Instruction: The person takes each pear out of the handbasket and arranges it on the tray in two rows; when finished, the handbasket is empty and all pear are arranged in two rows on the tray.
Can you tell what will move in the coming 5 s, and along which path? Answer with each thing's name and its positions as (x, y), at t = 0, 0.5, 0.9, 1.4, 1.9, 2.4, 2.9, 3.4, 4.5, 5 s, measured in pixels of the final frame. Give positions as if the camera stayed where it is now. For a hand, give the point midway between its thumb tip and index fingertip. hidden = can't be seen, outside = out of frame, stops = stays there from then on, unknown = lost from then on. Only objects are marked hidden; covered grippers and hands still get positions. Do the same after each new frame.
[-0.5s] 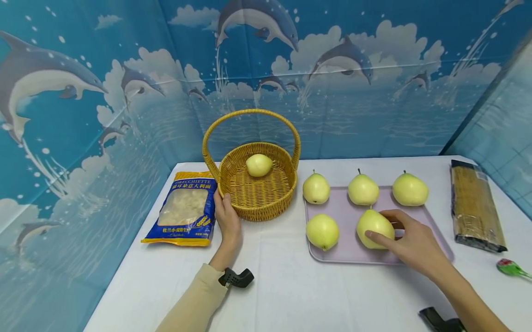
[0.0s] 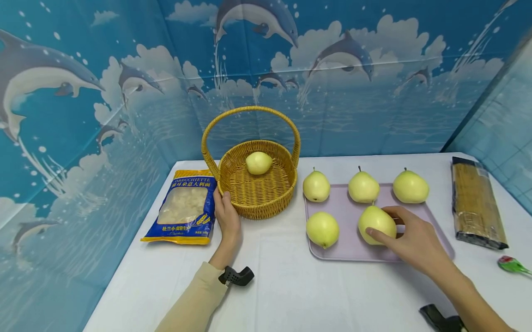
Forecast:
yellow-green pear: (258, 163) (258, 163) (258, 163) (258, 163) (258, 163) (258, 163) (258, 163) (257, 163) (254, 174) (254, 179)
right hand: (382, 220) (386, 215) (396, 205) (375, 188) (325, 171) (287, 162) (267, 154) (262, 159) (256, 173) (256, 177)

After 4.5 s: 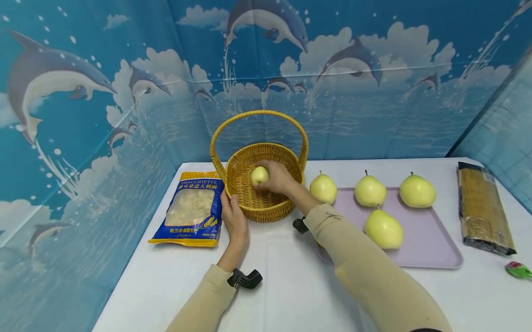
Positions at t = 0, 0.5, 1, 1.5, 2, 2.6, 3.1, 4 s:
yellow-green pear: (261, 176) (260, 182) (262, 187) (266, 181) (311, 190) (400, 202) (428, 227) (430, 239)
right hand: (263, 176) (264, 180) (263, 186) (268, 180) (314, 188) (403, 200) (431, 224) (435, 227)

